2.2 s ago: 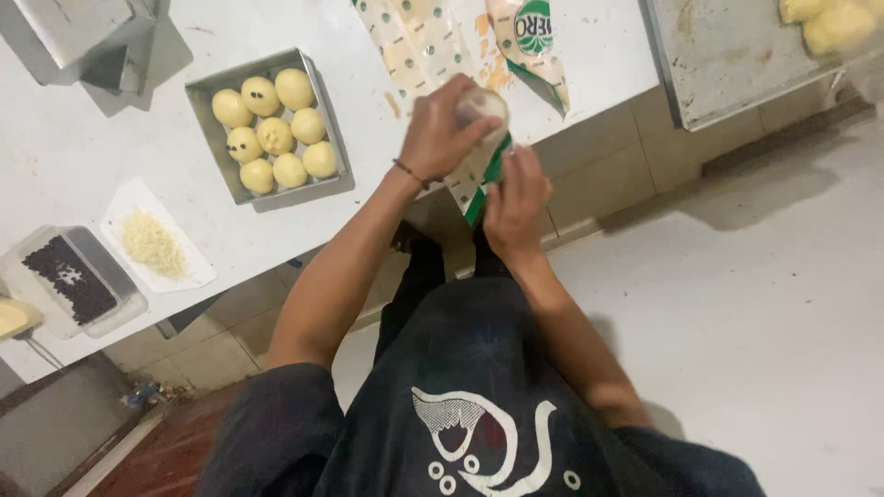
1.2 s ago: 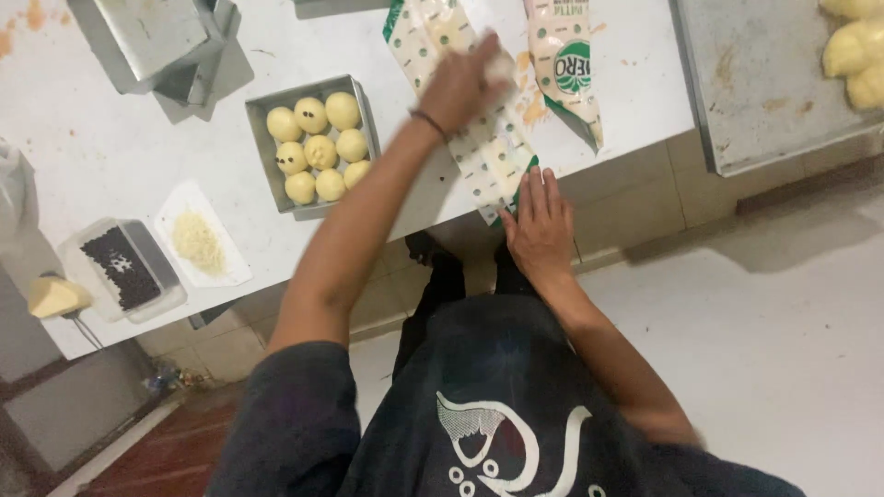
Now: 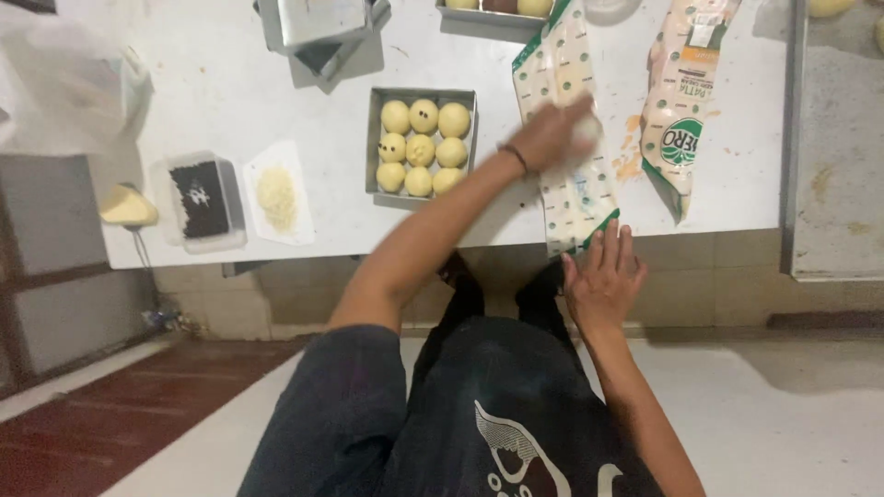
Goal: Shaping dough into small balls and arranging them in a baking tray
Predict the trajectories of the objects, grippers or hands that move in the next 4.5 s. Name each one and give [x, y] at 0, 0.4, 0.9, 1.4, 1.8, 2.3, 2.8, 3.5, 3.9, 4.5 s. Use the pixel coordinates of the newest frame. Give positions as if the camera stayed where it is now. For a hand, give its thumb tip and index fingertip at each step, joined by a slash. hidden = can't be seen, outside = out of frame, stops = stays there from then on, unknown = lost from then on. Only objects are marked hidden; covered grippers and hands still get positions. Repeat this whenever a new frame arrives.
clear round plastic lid: [584, 133] [594, 203] [542, 140] [542, 102] [556, 170] [572, 212] [567, 212] [581, 91] [566, 145] [541, 91]
green-trimmed piping bag of yellow cream: [566, 131] [568, 114] [568, 156] [558, 159] [562, 124] [559, 129] [561, 132] [582, 142] [576, 148] [577, 135]
left hand: [597, 154]/[601, 107] [606, 223]/[607, 183] [569, 156]/[553, 126] [554, 120]/[549, 87] [569, 187]/[560, 148] [585, 220]/[570, 187] [576, 203]/[567, 162] [594, 111]/[593, 79] [583, 151]/[582, 111] [557, 101]/[541, 72]
right hand: [564, 252]/[599, 231] [564, 251]/[598, 232] [576, 264]/[585, 264] [564, 254]/[556, 262] [572, 240]/[562, 257] [565, 235]/[556, 254] [579, 228]/[582, 259] [583, 239]/[582, 265] [585, 237]/[576, 266] [588, 233]/[590, 259]

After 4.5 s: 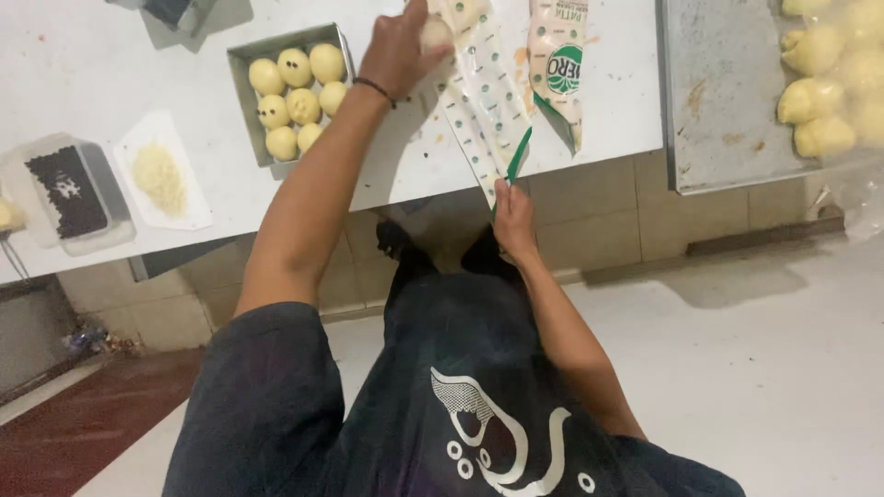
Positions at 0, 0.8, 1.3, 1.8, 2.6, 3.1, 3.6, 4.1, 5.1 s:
clear round plastic lid: [434, 36] [490, 116] [476, 49] [478, 41] [481, 27] [482, 119] [473, 136] [496, 103] [489, 42]
green-trimmed piping bag of yellow cream: [477, 80] [476, 80] [481, 101] [474, 88] [476, 86] [472, 84] [472, 82] [479, 102] [494, 119]
left hand: [452, 45]/[430, 14] [508, 128]/[491, 89] [497, 82]/[486, 64] unknown
right hand: [501, 182]/[508, 208] [502, 188]/[505, 219] [497, 186]/[500, 212] [500, 186]/[507, 210] [510, 172]/[501, 200] [513, 182]/[504, 212] [511, 181]/[510, 213] [515, 195]/[517, 227] [530, 206]/[538, 235]

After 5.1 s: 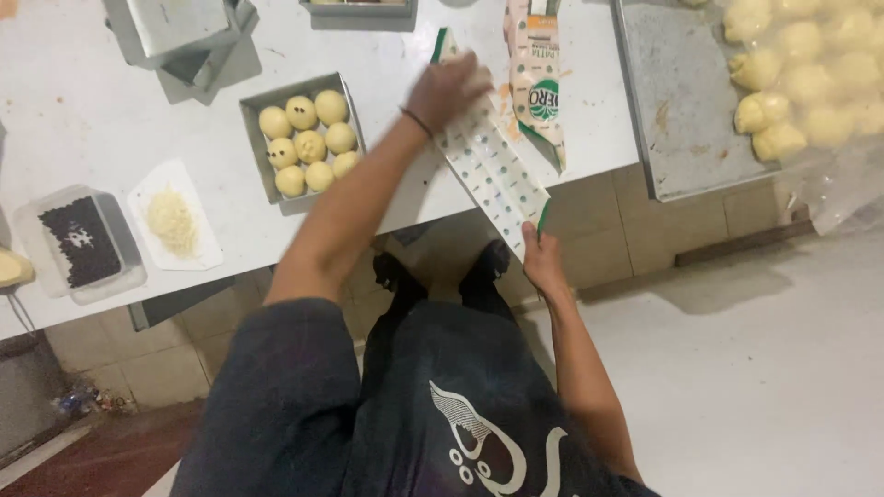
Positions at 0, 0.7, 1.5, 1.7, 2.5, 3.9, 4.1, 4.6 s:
clear round plastic lid: [474, 83] [472, 103] [470, 123] [457, 61] [578, 81] stops
green-trimmed piping bag of yellow cream: [485, 149] [479, 155] [484, 149] [479, 135] [450, 141] [477, 134] stops
right hand: [525, 225]/[535, 252] [527, 224]/[521, 247] [534, 217]/[528, 243] [533, 224]/[529, 245] [498, 228]/[485, 227] [583, 114]/[585, 92] [633, 8]/outside outside

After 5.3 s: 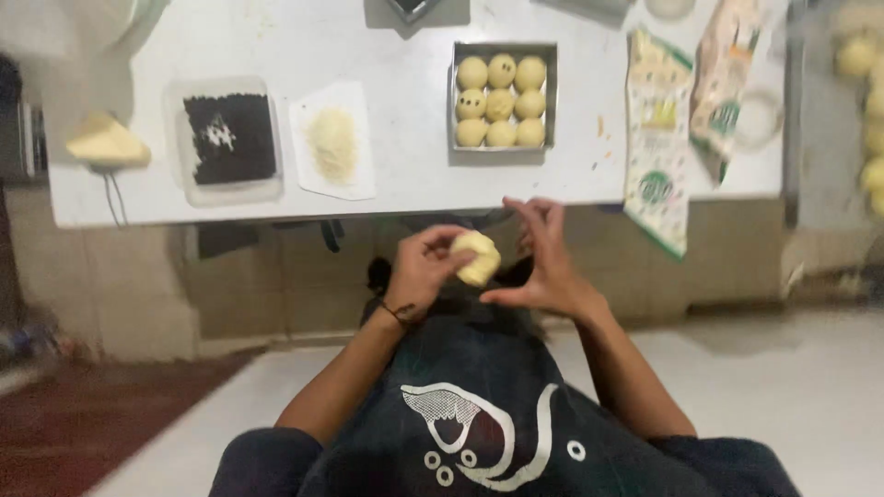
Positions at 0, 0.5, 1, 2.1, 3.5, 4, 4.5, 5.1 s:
piece of yellow dough: [475, 258] [381, 269] [458, 204] [534, 118] [376, 138] [418, 162] [491, 179] [543, 138]
left hand: [479, 261]/[468, 232] [413, 276]/[417, 241] [448, 210]/[446, 216] [502, 161]/[482, 141] [394, 206]/[384, 184] [412, 214]/[420, 197] [468, 199]/[469, 196] [330, 197]/[308, 184]
right hand: [481, 294]/[507, 204] [427, 255]/[416, 256] [475, 209]/[492, 173] [588, 128]/[588, 111] [435, 177]/[433, 164] [421, 197]/[422, 191] [483, 204]/[477, 204] [537, 162]/[527, 159]

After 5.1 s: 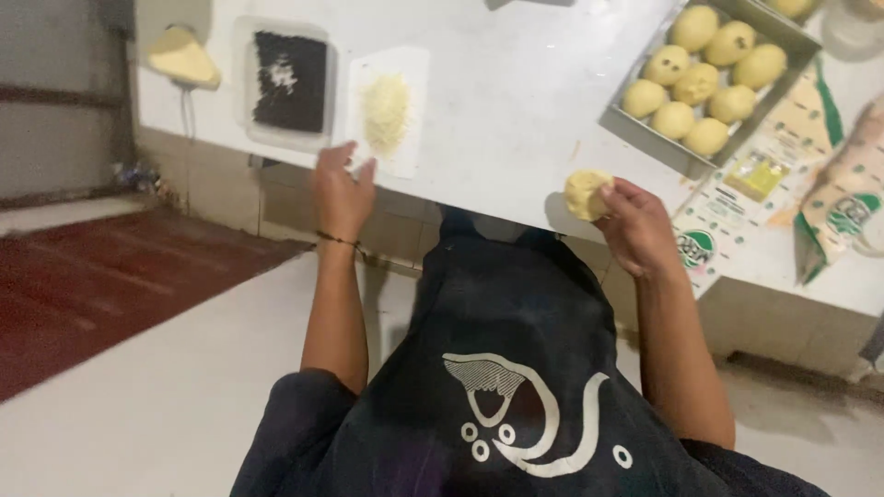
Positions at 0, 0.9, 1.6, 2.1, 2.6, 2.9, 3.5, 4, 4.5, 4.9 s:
green-trimmed piping bag of yellow cream: [746, 191] [746, 191] [746, 191] [707, 172] [725, 187] [685, 228] [509, 322] [534, 288] [586, 244] [566, 199]
piece of yellow dough: [588, 195] [522, 187] [708, 363] [783, 354] [798, 312] [797, 301] [587, 290] [593, 239] [641, 181] [643, 153]
left hand: [375, 164]/[357, 146] [335, 114]/[330, 108] [752, 207]/[771, 174] [797, 143]/[789, 63] [766, 147]/[814, 103] [732, 212]/[779, 119] [544, 344]/[537, 290] [545, 305]/[538, 265] [598, 256]/[585, 222] [597, 215]/[566, 173]
right hand: [596, 188]/[590, 178] [534, 187]/[531, 173] [722, 379]/[719, 363] [805, 368]/[802, 349] [820, 323]/[818, 302] [824, 313]/[813, 286] [592, 312]/[607, 273] [596, 264]/[607, 224] [649, 205]/[650, 161] [662, 169]/[647, 135]

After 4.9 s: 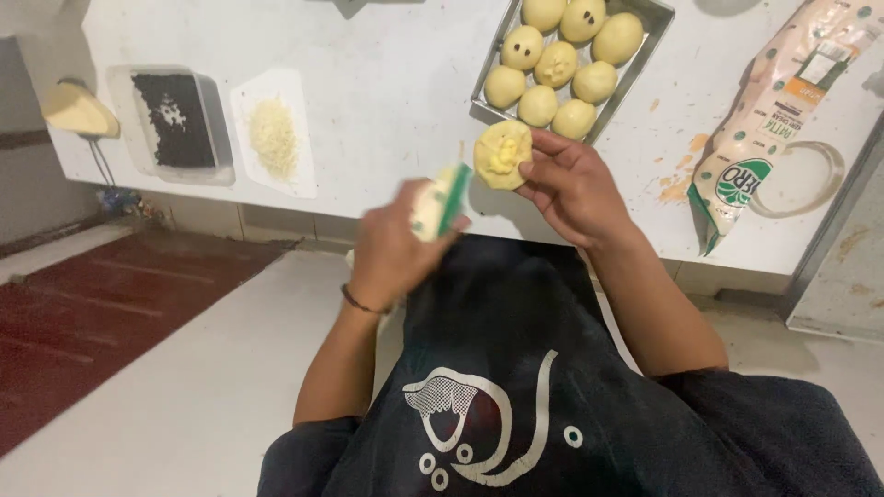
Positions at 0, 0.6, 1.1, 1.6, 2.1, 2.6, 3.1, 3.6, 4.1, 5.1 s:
green-trimmed piping bag of yellow cream: [428, 214] [394, 121] [419, 128] stops
piece of yellow dough: [503, 153] [515, 113] [336, 148] [302, 187] [300, 181] [301, 167] [274, 156] [249, 153] [245, 181] [120, 271]
left hand: [461, 225]/[430, 185] [427, 113]/[427, 79] [360, 212]/[356, 199] [286, 180]/[298, 167] [279, 180]/[305, 171] [278, 169]/[289, 164] [247, 159]/[256, 154] [240, 160]/[253, 152] [245, 195]/[241, 163] [126, 274]/[119, 275]
right hand: [519, 169]/[507, 133] [522, 143]/[518, 93] [352, 146]/[340, 131] [303, 183]/[294, 166] [303, 164]/[305, 135] [306, 171]/[327, 116] [283, 155]/[306, 95] [260, 172]/[264, 127] [253, 189]/[248, 145] [164, 269]/[76, 161]

